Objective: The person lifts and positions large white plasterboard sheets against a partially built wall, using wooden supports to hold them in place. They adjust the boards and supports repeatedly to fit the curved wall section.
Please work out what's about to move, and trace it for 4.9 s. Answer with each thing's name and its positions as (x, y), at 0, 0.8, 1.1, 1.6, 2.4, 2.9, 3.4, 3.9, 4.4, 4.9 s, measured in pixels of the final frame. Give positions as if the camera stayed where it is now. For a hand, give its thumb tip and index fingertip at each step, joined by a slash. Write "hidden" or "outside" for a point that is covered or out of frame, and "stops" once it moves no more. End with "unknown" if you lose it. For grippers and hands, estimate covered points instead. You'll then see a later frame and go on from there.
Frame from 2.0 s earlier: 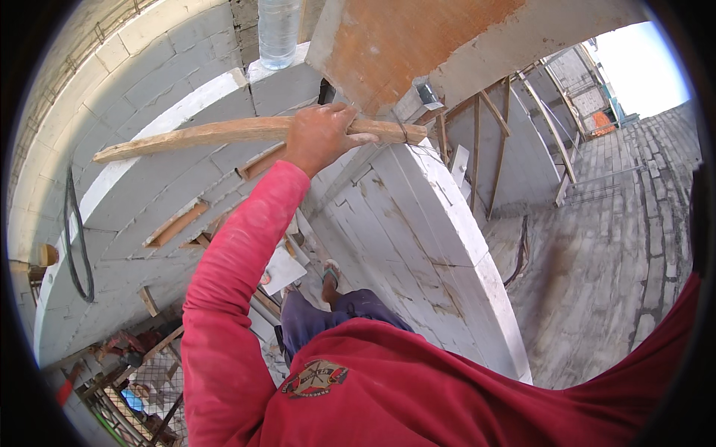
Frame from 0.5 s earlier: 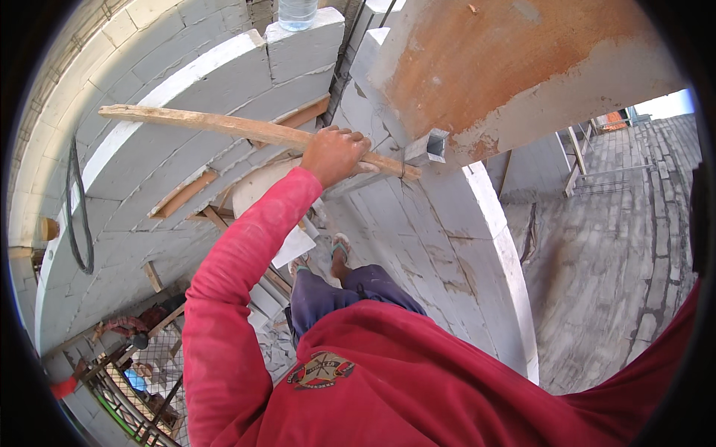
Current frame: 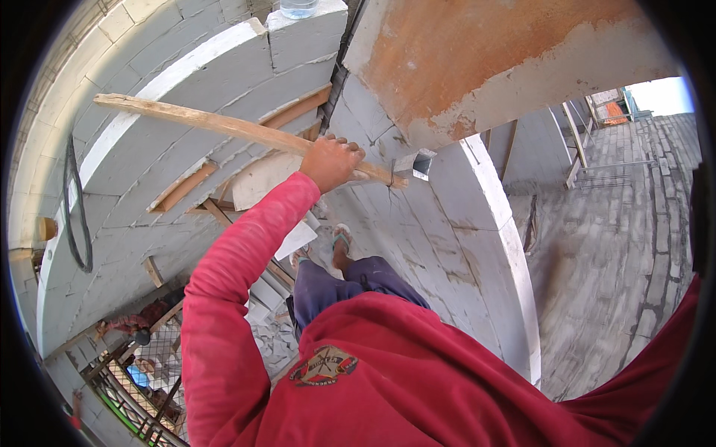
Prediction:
orange-brown plywood board with gray cement patches: hidden (431, 57) (399, 74) (322, 61) (330, 125) (340, 123) (358, 117) (360, 125) stops
left hand: (361, 176)/(354, 158) (363, 169)/(351, 157) (339, 97)/(333, 109) (342, 66)/(329, 77) (322, 91)/(314, 104) (328, 95)/(321, 106) (360, 88)/(351, 101) (366, 92)/(353, 100) (368, 92)/(371, 82) (372, 84)/(363, 89)

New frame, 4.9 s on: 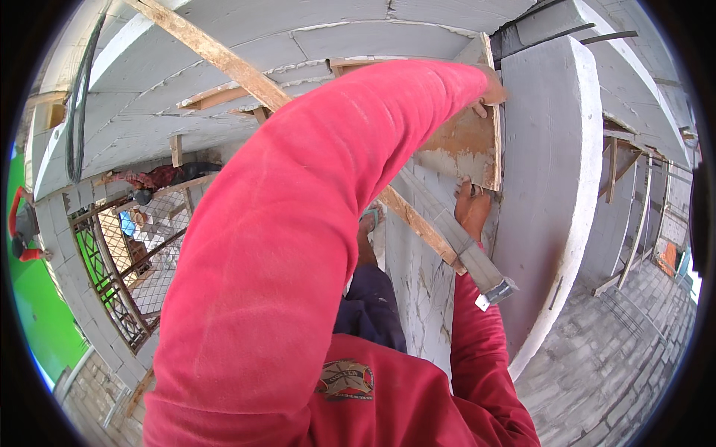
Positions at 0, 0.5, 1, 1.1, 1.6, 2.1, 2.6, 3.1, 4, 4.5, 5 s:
orange-brown plywood board with gray cement patches: (468, 136) (459, 127) (462, 122) (463, 123) (463, 122) (463, 123) (460, 124) (440, 112) (441, 121) (460, 128) (464, 128)
left hand: (506, 101)/(490, 96) (493, 100)/(476, 100) (496, 99)/(474, 98) (496, 97)/(473, 95) (493, 100)/(471, 94) (500, 99)/(481, 98) (494, 99)/(477, 98) (458, 95)/(447, 99) (458, 96)/(448, 101) (490, 109)/(471, 107) (500, 101)/(476, 103)
right hand: (466, 180)/(463, 182) (459, 172)/(453, 172) (462, 169)/(456, 175) (461, 169)/(457, 175) (463, 169)/(453, 176) (458, 164)/(448, 170) (458, 161)/(449, 169) (429, 173)/(432, 174) (419, 178)/(427, 171) (449, 175)/(450, 170) (458, 171)/(451, 170)

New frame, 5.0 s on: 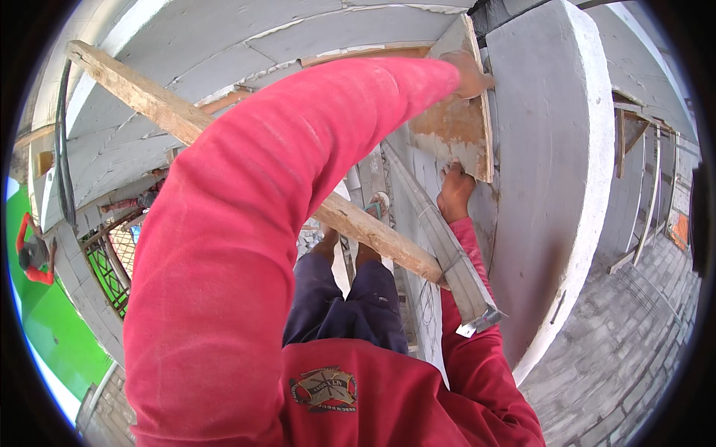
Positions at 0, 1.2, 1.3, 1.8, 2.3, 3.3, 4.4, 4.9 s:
orange-brown plywood board with gray cement patches: (455, 115) (454, 109) (454, 108) (454, 104) (449, 101) (453, 105) (447, 97) (447, 98)
left hand: (491, 83)/(465, 87) (478, 80)/(464, 77) (477, 81)/(463, 77) (479, 57)/(449, 55) (484, 42)/(462, 53) (475, 57)/(468, 56) (355, 87)/(351, 82) (147, 175)/(146, 163)
right hand: (455, 161)/(448, 160) (453, 155)/(451, 150) (453, 155)/(452, 149) (455, 155)/(454, 151) (463, 158)/(461, 155) (460, 157)/(458, 154) (453, 149)/(450, 143) (454, 150)/(452, 143)

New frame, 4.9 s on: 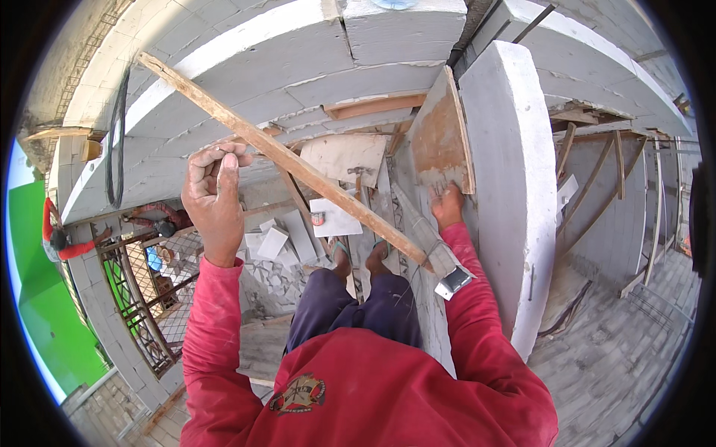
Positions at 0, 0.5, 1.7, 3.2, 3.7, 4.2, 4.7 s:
left hand: (229, 157)/(228, 151) (291, 264)/(289, 262) (322, 271)/(322, 264) (307, 280)/(302, 269) (297, 281)/(293, 273) stops
right hand: (449, 180)/(448, 176) (450, 180)/(449, 177) (460, 186)/(463, 181) (451, 189)/(464, 176) (447, 188)/(462, 178) (446, 184)/(455, 181) (458, 173)/(454, 178)

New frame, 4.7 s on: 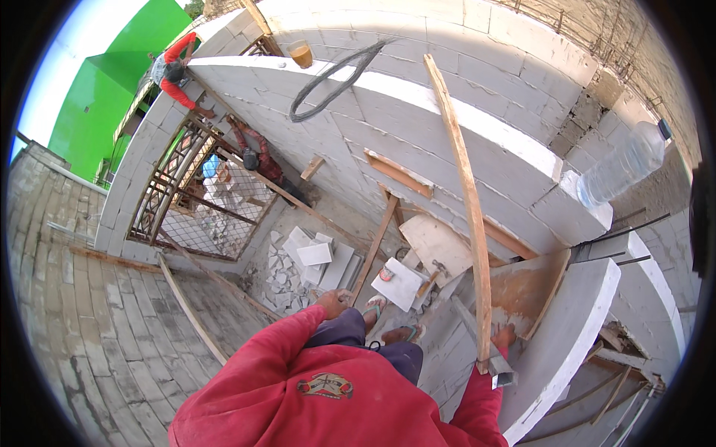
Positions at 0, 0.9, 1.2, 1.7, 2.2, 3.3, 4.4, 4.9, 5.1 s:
orange-brown plywood board with gray cement patches: (522, 293) (520, 292) (520, 291) (525, 298) (521, 299) (522, 288) (529, 294) (527, 278) (523, 281)
left hand: (346, 304)/(350, 296) (388, 308)/(389, 294) (477, 313)/(487, 304) (559, 281)/(548, 271) (554, 271)/(538, 266) (535, 275)/(528, 279) (548, 300)/(535, 285) (549, 306)/(541, 296) (552, 308)/(544, 302)
right hand: (512, 323)/(506, 324) (506, 322)/(500, 324) (505, 321)/(494, 323) (507, 321)/(496, 321) (504, 321)/(494, 324) (491, 402)/(497, 390) (551, 399)/(556, 396) (555, 404)/(555, 401) (555, 407)/(556, 407)

